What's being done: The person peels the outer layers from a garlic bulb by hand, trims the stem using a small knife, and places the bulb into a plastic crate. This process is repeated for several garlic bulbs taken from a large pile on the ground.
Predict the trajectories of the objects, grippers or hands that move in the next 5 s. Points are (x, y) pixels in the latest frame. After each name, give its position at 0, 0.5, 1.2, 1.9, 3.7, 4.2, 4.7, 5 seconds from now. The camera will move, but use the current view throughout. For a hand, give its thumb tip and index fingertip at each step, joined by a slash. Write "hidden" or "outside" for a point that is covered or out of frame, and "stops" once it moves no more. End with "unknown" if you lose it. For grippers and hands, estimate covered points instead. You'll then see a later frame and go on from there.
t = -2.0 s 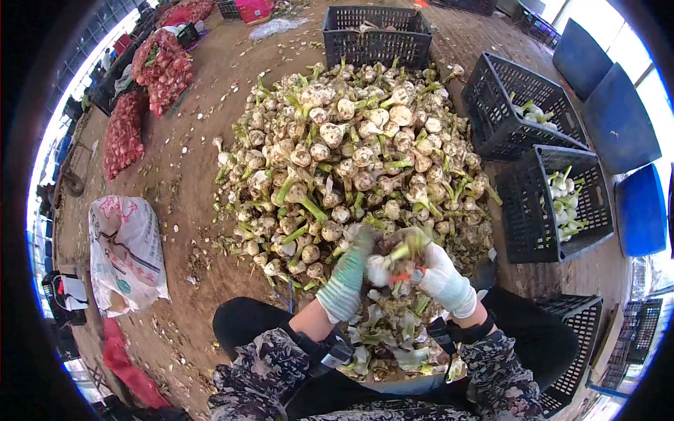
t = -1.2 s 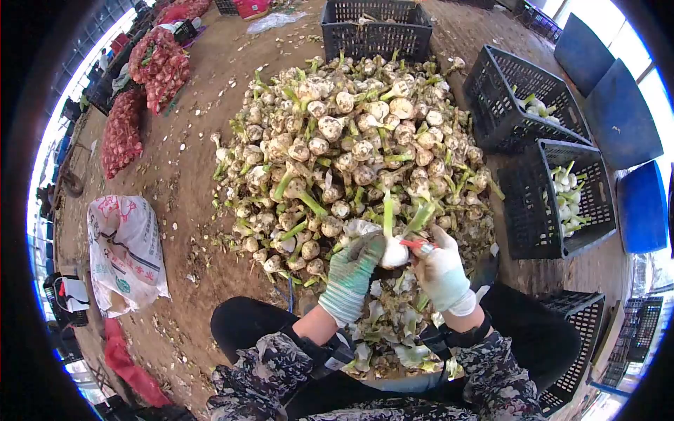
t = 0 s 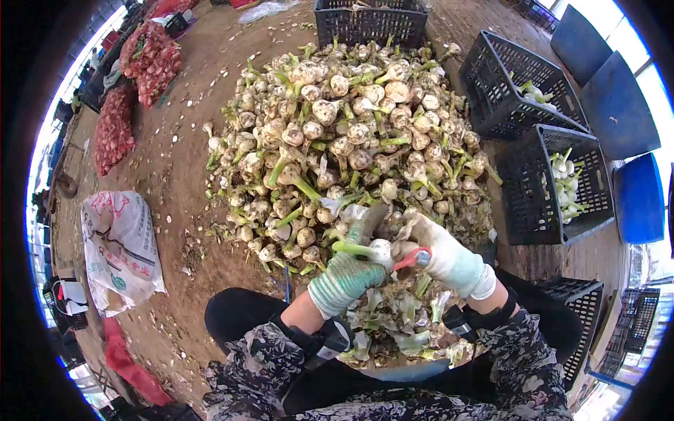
small red-handled knife: (411, 259) (418, 258) (393, 261) (397, 265) (570, 230) (426, 197) (430, 230) (419, 236)
garlic bulb with slender green stem: (378, 254) (384, 256) (373, 252) (355, 259) (551, 213) hidden hidden hidden
garlic bulb with thick green stem: hidden hidden hidden hidden hidden (406, 179) (397, 229) (390, 226)
left hand: (388, 273)/(384, 219) (391, 276)/(383, 219) (387, 240)/(382, 213) (344, 223)/(354, 200) (349, 203)/(365, 201) (379, 218)/(371, 217) (404, 244)/(390, 202) (401, 245)/(380, 199)
right hand: (399, 249)/(399, 228) (407, 263)/(401, 238) (391, 258)/(401, 228) (389, 258)/(399, 238) (574, 223)/(555, 199) (425, 193)/(422, 184) (408, 247)/(419, 221) (413, 231)/(412, 214)

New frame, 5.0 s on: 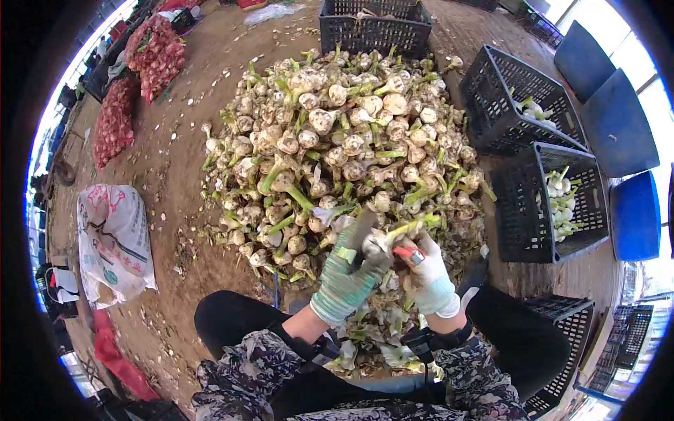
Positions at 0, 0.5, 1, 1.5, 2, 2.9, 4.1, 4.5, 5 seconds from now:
small red-handled knife: (406, 253) (404, 257) (410, 266) (445, 239) (409, 283) (410, 292) (437, 267) (416, 289) (410, 295)
garlic bulb with thick green stem: (378, 242) (373, 239) (374, 244) (381, 260) (384, 270) (384, 272) (389, 283) (387, 280) (356, 270)
left hand: (388, 262)/(369, 215) (367, 240)/(365, 217) (389, 265)/(376, 224) (393, 291)/(388, 241) (388, 303)/(397, 245) (390, 292)/(393, 250) (377, 303)/(395, 251) (381, 302)/(395, 243) (341, 240)/(355, 214)
right hand: (401, 248)/(401, 230) (401, 249)/(400, 227) (406, 255)/(408, 230) (445, 237)/(444, 222) (395, 272)/(396, 244) (410, 277)/(414, 267) (434, 264)/(429, 253) (414, 285)/(413, 265) (419, 279)/(422, 274)

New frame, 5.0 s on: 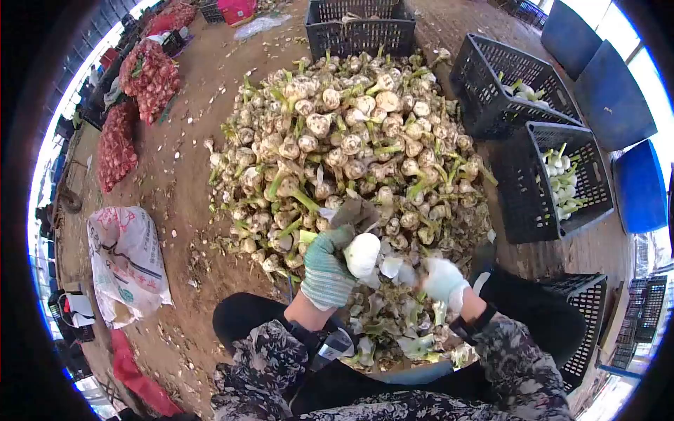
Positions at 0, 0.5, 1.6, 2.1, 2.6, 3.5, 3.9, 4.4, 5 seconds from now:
small red-handled knife: (419, 280) (393, 327) (414, 225) (437, 253) (410, 242) (417, 257) (426, 256) (422, 282) (423, 262)
garlic bulb with thick green stem: (361, 254) (345, 237) hidden hidden hidden hidden hidden hidden hidden
small garlic bulb with green stem: hidden hidden (409, 221) (382, 235) (378, 240) (384, 240) (392, 244) (381, 258) (392, 265)
left hand: (344, 226)/(356, 202) (326, 218)/(333, 197) (354, 222)/(358, 218) (380, 245)/(378, 221) (385, 254)/(363, 214) (381, 244)/(386, 218) (395, 255)/(380, 216) (391, 281)/(382, 225) (398, 285)/(399, 246)
right hand: (427, 263)/(429, 258) (387, 330)/(370, 296) (408, 218)/(416, 204) (425, 253)/(424, 228) (403, 230)/(403, 228) (403, 254)/(408, 242) (420, 257)/(425, 245) (419, 282)/(422, 276) (415, 254)/(410, 248)

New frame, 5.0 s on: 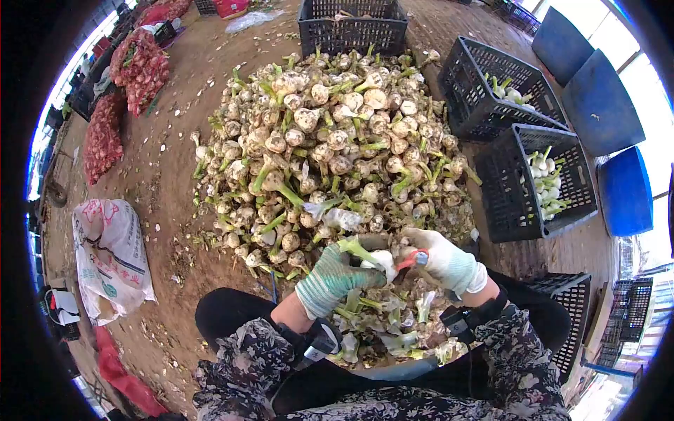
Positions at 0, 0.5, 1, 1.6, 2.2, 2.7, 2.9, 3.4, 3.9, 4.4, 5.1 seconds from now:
small red-handled knife: (410, 260) (406, 264) (400, 275) (383, 254) (396, 254) (372, 285) (373, 268) (393, 290) (442, 206) (391, 207) (407, 248)
small garlic bulb with green stem: (379, 262) (381, 265) (379, 264) (352, 256) (345, 256) (353, 258) (344, 256) (345, 251) hidden hidden hidden
large garlic bulb with green stem: hidden hidden hidden hidden hidden hidden hidden hidden hidden (369, 222) (364, 242)
left hand: (385, 282)/(385, 243) (385, 274)/(380, 240) (386, 277)/(381, 239) (333, 225)/(351, 222) (334, 226)/(339, 209) (356, 226)/(344, 196) (328, 217)/(331, 200) (326, 203)/(349, 205) (308, 203)/(319, 208) (312, 207)/(319, 204) (379, 265)/(347, 210)
right hand: (402, 251)/(396, 246) (405, 255)/(409, 247) (404, 263)/(410, 253) (382, 250)/(385, 233) (388, 247)/(381, 230) (363, 278)/(376, 239) (363, 262)/(369, 234) (382, 288)/(394, 235) (441, 209)/(438, 197) (393, 207)/(388, 196) (390, 252)/(395, 224)

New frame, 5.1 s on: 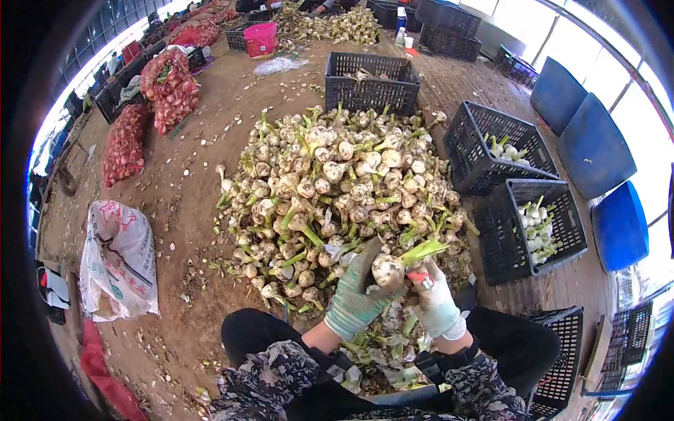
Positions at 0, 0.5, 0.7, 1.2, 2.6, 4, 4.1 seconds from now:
small red-handled knife: (418, 277) (413, 270) (415, 270) (410, 279) (427, 290) (424, 308) (419, 311)
large garlic bulb with green stem: (388, 269) (387, 265) (392, 266) (387, 267) (396, 291) stops
left hand: (399, 287)/(375, 245) (399, 284)/(373, 240) (404, 284)/(381, 239) (366, 247)/(388, 259) (405, 313)/(398, 264) (399, 310)/(394, 270) (398, 310)/(391, 267)
right hand: (406, 278)/(409, 259) (407, 265)/(406, 256) (409, 265)/(408, 255) (411, 274)/(406, 259) (423, 288)/(416, 278) (416, 303)/(417, 284) (415, 307)/(416, 290)

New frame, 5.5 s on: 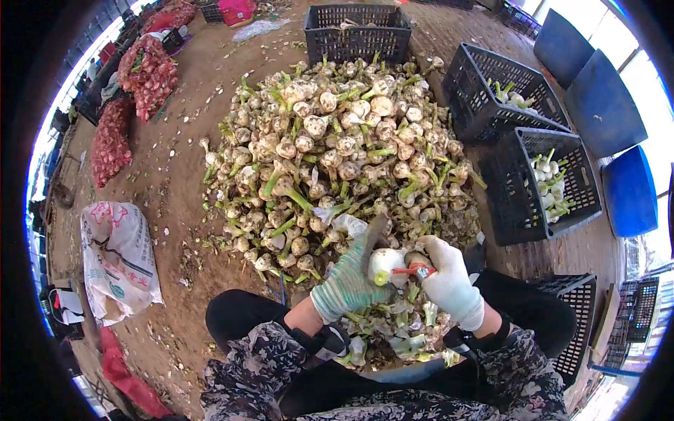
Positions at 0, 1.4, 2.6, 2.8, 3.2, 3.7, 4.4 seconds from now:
small red-handled knife: (413, 270) (394, 302) (405, 290) (426, 287) (413, 286) (398, 290) (404, 298)
large garlic bulb with green stem: (386, 266) (372, 276) (377, 307) (375, 304) (375, 304) (355, 288) (348, 252)
left hand: (395, 293)/(382, 218) (387, 275)/(383, 218) (376, 287)/(390, 249) (369, 293)/(375, 239) (367, 274)/(379, 236) (360, 246)/(376, 225) (327, 218)/(336, 218)
right hand: (409, 265)/(413, 247) (390, 289)/(405, 265) (390, 293)/(379, 276) (420, 288)/(402, 282) (408, 282)/(409, 270) (396, 287)/(372, 269) (398, 291)/(406, 263)

